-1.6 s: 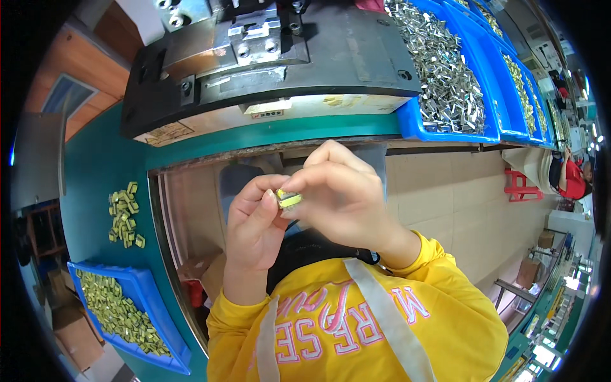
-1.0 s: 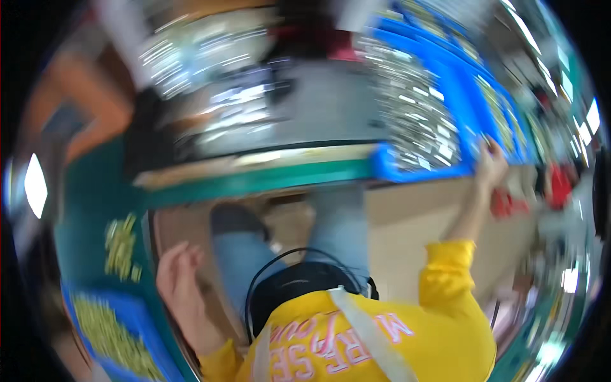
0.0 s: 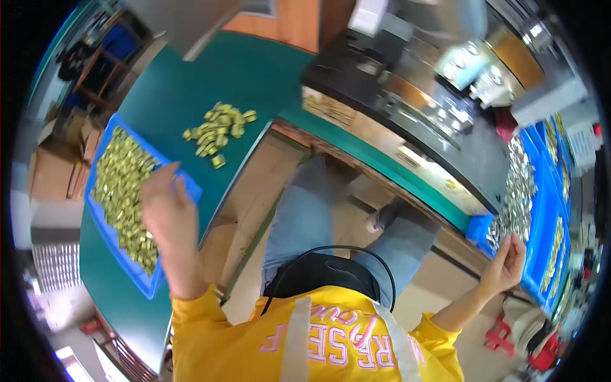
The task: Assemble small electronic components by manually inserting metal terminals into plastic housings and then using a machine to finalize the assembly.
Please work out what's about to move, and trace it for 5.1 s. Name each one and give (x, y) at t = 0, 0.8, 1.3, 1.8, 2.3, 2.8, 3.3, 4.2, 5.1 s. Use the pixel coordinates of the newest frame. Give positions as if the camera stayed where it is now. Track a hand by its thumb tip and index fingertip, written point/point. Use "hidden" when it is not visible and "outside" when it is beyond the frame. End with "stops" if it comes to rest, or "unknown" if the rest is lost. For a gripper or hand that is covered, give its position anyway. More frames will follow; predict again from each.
left hand: (178, 183)/(176, 167) (149, 210)/(149, 206) (139, 188)/(141, 184) (349, 210)/(377, 218) (359, 205)/(385, 215) (342, 188)/(380, 203) (346, 199)/(378, 205) (347, 206)/(375, 208) (346, 218)/(375, 210)
right hand: (505, 239)/(512, 233) (502, 219)/(504, 214) (505, 231)/(508, 226) (379, 239)/(391, 204) (387, 222)/(388, 208) (378, 227)/(385, 206) (377, 216)/(385, 198) (375, 229)/(387, 204) (373, 238)/(400, 213)

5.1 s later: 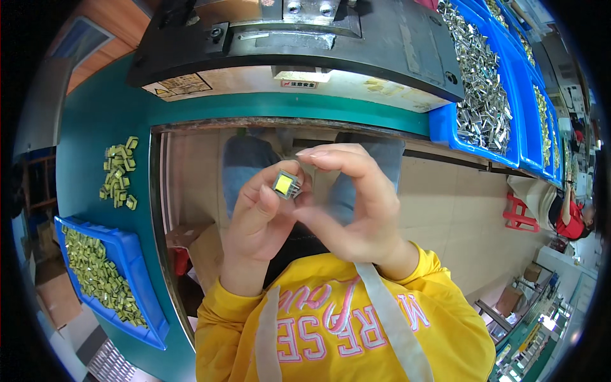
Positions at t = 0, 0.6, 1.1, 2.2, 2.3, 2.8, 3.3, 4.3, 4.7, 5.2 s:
small yellow transformer component: (286, 185) (294, 181) (294, 184) (299, 186) (299, 188) (295, 186) (305, 189) (304, 199) (309, 192) (312, 200)
left hand: (253, 197)/(295, 165) (281, 202)/(284, 163) (296, 201)/(285, 175) (300, 201)/(286, 171) (302, 203)/(289, 177) (290, 203)/(285, 173) (296, 206)/(293, 176) (302, 212)/(293, 192) (305, 209)/(297, 189) (309, 213)/(301, 194)
right hand: (307, 200)/(317, 161) (306, 189)/(307, 165) (307, 192)/(309, 176) (319, 177)/(322, 172) (320, 177)/(321, 173) (322, 199)/(309, 184) (324, 191)/(331, 189) (319, 205)/(312, 184) (320, 202)/(314, 180) (324, 201)/(312, 183)

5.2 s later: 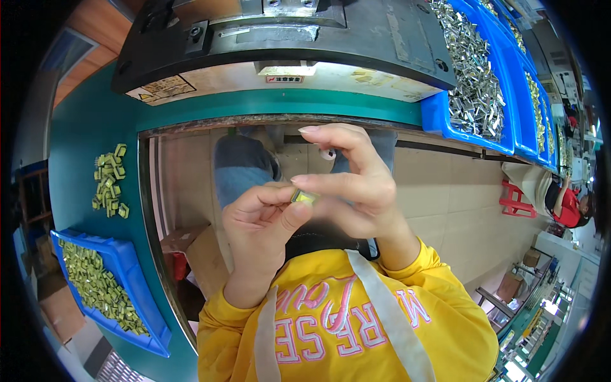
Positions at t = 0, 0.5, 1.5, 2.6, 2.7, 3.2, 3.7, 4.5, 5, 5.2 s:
small yellow transformer component: (304, 198) (302, 195) (305, 191) (285, 179) (283, 179) (280, 179) (285, 185) (320, 205) (304, 196) (299, 185)
U-shaped metal clip: hidden hidden hidden hidden hidden (483, 87) (480, 75) hidden hidden hidden
left hand: (301, 212)/(291, 193) (303, 212)/(293, 192) (307, 204)/(299, 184) (286, 197)/(280, 163) (281, 197)/(280, 160) (274, 197)/(277, 157) (292, 201)/(277, 171) (323, 209)/(318, 193) (306, 206)/(298, 178) (300, 198)/(295, 168)
right hand: (316, 198)/(303, 180) (316, 206)/(318, 187) (316, 204)/(318, 184) (447, 100)/(451, 101) (451, 99)/(454, 100) (492, 91)/(488, 87) (484, 81)/(483, 76) (342, 202)/(348, 207) (397, 156)/(393, 151) (470, 117)/(472, 108)

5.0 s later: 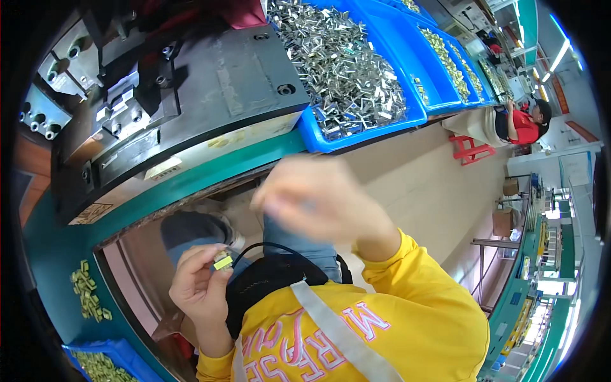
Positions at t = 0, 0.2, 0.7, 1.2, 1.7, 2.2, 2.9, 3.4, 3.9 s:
small yellow transformer component: (222, 261) (215, 253) (217, 250) (209, 252) (210, 249) (213, 247) stops
U-shaped metal clip: hidden hidden (367, 89) (255, 200) (239, 227) (248, 237) (231, 245) (228, 247) (226, 251)
left hand: (229, 267)/(210, 248) (222, 262)/(206, 241) (224, 263)/(208, 234) (217, 262)/(201, 237) (213, 260)/(203, 234) unknown
right hand: (279, 198)/(274, 195) (355, 114)/(354, 104) (366, 94)/(366, 91) (264, 206)/(257, 198) (249, 237)/(248, 226) (250, 252)/(265, 230) (240, 259)/(258, 239) (232, 264)/(241, 241) (231, 266)/(234, 242)

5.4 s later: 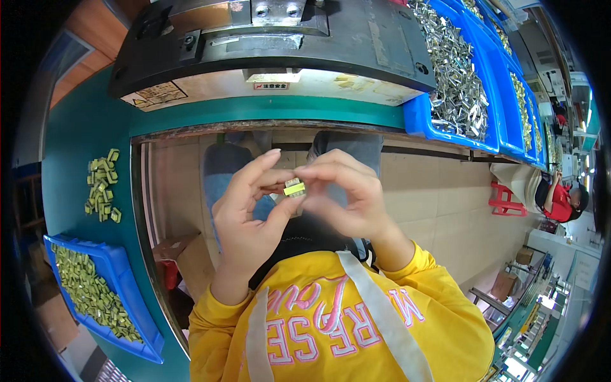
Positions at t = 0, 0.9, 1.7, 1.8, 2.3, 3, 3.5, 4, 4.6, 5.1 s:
small yellow transformer component: (294, 188) (329, 72) outside stops
left hand: (294, 199)/(276, 155) (265, 191)/(256, 169) unknown
right hand: (309, 201)/(303, 172) (324, 88)/(332, 70) (290, 9)/(334, 23) (290, 6)/(330, 20) (289, 9)/(297, 5) (282, 2)/outside (329, 141)/(355, 119) (320, 185)/(323, 183) (292, 198)/(293, 193) (293, 199)/(295, 193)

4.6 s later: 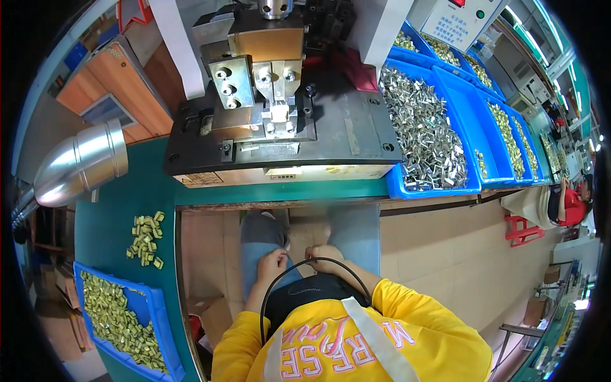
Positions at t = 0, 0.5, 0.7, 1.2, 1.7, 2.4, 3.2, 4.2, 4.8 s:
small yellow transformer component: (280, 113) (280, 113) (280, 113) (280, 113) (280, 113) (283, 122) (341, 174) hidden hidden
left hand: (285, 258)/(285, 252) (286, 257)/(286, 251) (286, 257)/(286, 251) (286, 257)/(286, 251) (286, 257)/(286, 251) (284, 257)/(284, 250) (274, 255)/(275, 250) (119, 319)/(107, 308) (119, 305)/(112, 303)
right hand: (308, 263)/(309, 258) (310, 264)/(311, 259) (310, 264)/(311, 259) (322, 251)/(318, 250) (296, 137)/(302, 111) (288, 130)/(286, 124) (333, 187)/(344, 174) (488, 145)/(492, 141) (447, 148)/(448, 142)

